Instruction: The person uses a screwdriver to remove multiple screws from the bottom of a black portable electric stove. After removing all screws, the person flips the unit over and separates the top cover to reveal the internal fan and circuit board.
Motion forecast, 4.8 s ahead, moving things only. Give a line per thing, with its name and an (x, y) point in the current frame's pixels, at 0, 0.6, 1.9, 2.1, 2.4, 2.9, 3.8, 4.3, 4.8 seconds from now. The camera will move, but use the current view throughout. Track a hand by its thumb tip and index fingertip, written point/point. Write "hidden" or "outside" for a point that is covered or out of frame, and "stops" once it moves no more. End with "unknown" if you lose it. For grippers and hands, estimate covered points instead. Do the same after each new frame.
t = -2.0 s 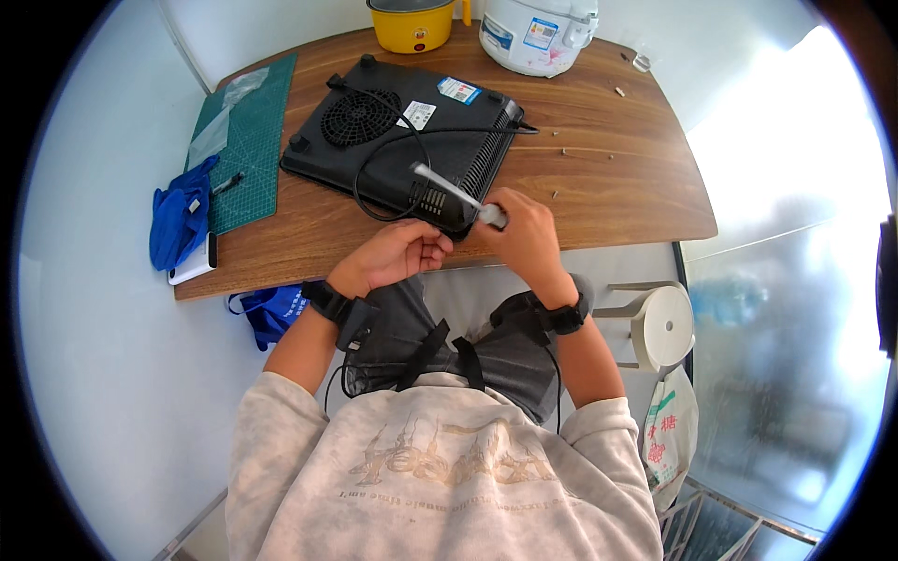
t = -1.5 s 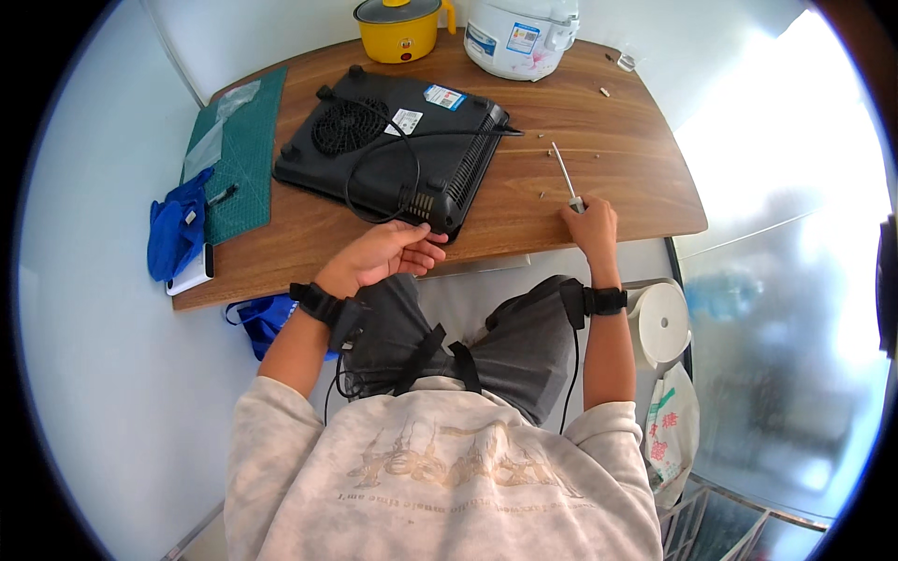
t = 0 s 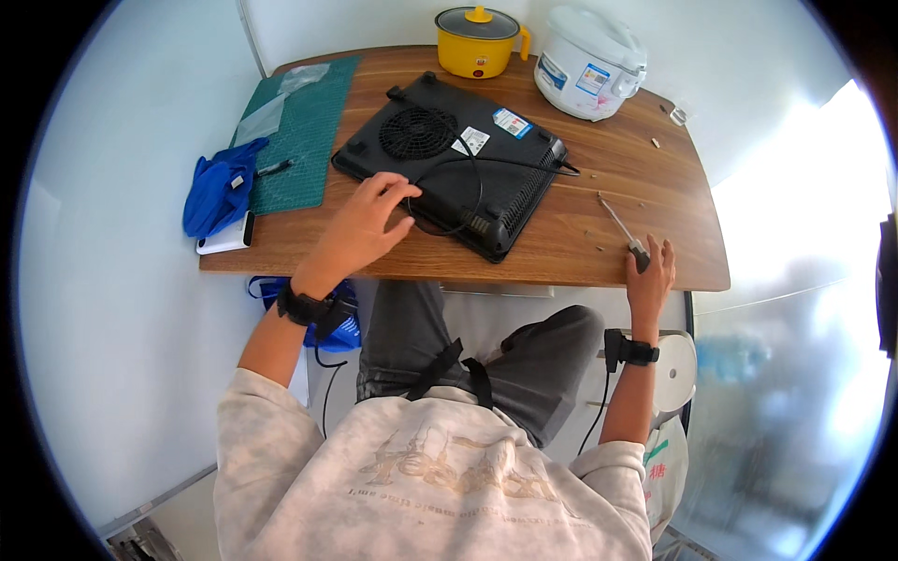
screwdriver with grey and white handle: (626, 233) (631, 237) (654, 210) stops
black electric stove body: (452, 160) (452, 160) (468, 201) (470, 212) (476, 214) (456, 169) (449, 97) (435, 103) (453, 159)
black stove top cover with blue ring: hidden hidden hidden hidden (520, 257) (473, 205) (450, 99) (435, 93) (453, 150)
left hand: (409, 226)/(417, 193) (485, 286)/(514, 222) (462, 296)/(483, 224) (446, 299)/(466, 222) (401, 300)/(396, 194) (283, 223)/(294, 73) (348, 129)/(343, 112) (335, 93)/(334, 107) (369, 123)/(378, 158)
right hand: (635, 257)/(651, 236) (638, 267)/(651, 245) (569, 232)/(598, 180) (563, 199)/(589, 125) (574, 166)/(541, 115) (568, 189)/(572, 148) (538, 105)/(525, 82) (510, 110)/(506, 120) (530, 150)/(514, 180)

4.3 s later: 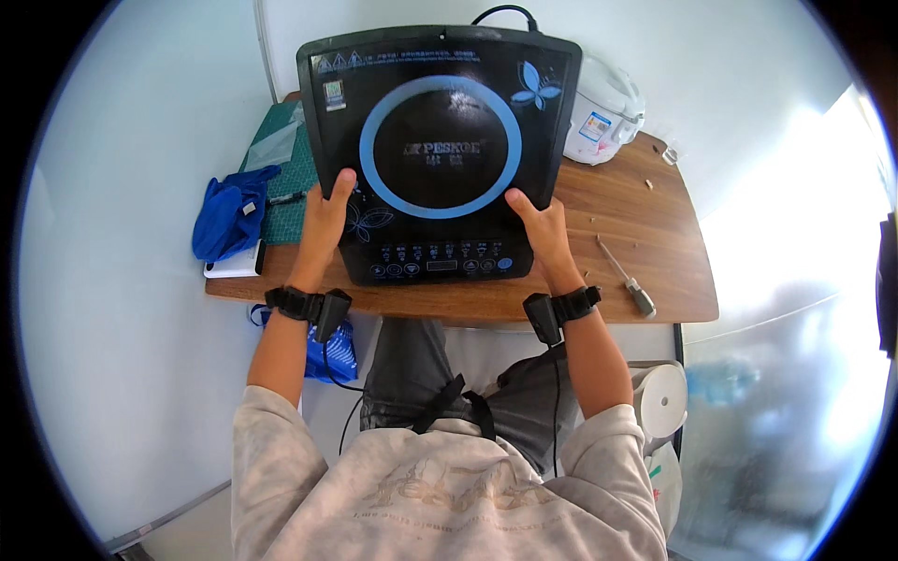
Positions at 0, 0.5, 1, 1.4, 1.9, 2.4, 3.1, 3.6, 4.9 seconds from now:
black electric stove body: (439, 168) (455, 224) (467, 227) stops
black stove top cover with blue ring: (439, 168) (454, 222) (464, 225) (463, 224) (466, 233) (466, 232) (468, 219) (372, 178) (216, 182)
left hand: (347, 169)/(346, 172) (379, 198)/(387, 222) (399, 201)/(404, 223) (395, 216)/(384, 205) (387, 296)/(367, 248) (404, 327)/(386, 260) (402, 319)/(386, 254) (349, 308)/(324, 256) (244, 275)/(218, 259)
right hand: (507, 188)/(504, 189) (524, 224)/(510, 245) (533, 225)/(517, 245) (534, 226)/(518, 241) (539, 273)/(547, 255) (533, 275)/(550, 254) (560, 247)/(567, 224) (458, 177)/(471, 143) (297, 302)/(268, 246)

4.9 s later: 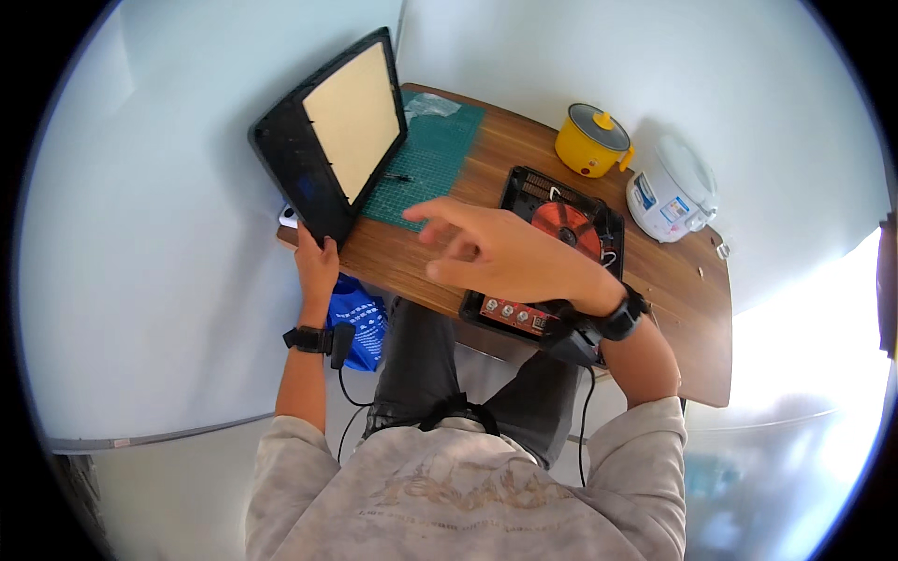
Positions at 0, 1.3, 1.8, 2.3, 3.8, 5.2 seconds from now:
black stove top cover with blue ring: (337, 137) (351, 160) (368, 171) (377, 175) (397, 179) (397, 179)
left hand: (326, 237)/(305, 211) (354, 240)/(342, 230) (359, 230)/(349, 240) (354, 236)/(361, 268) (491, 322)/(502, 306) (488, 317)/(490, 306)
right hand: (433, 273)/(413, 213) (609, 356)/(606, 364) (601, 366)/(601, 364) (600, 366)/(600, 363) (662, 374)/(677, 362) (663, 378)/(673, 367)

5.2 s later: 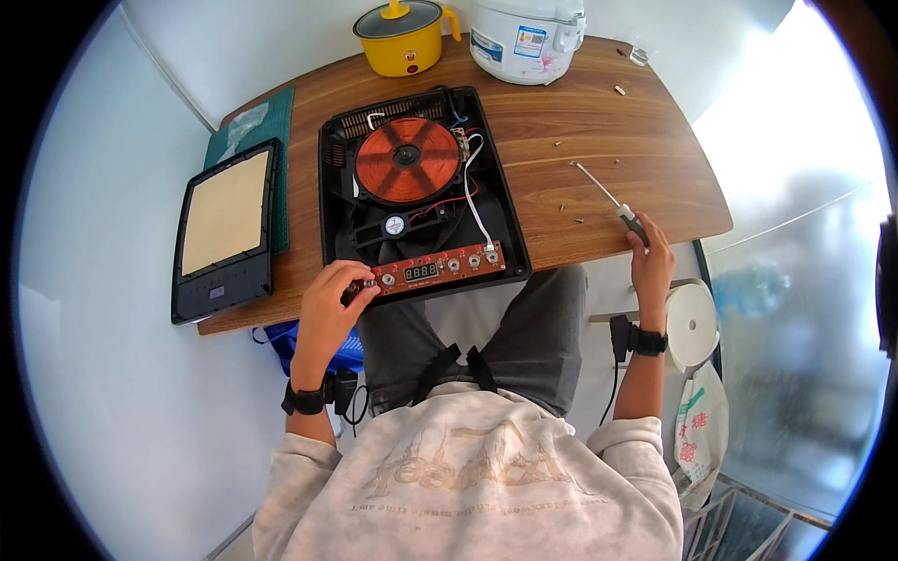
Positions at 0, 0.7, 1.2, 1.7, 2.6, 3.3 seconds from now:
screwdriver with grey and white handle: (616, 203) (624, 207) (633, 213) (631, 218) (597, 247) (624, 220)
right hand: (634, 233)/(640, 213) (639, 236)/(646, 218) (645, 243)/(650, 220) (641, 245)/(649, 224) (613, 269)/(612, 261) (633, 238)/(632, 236)

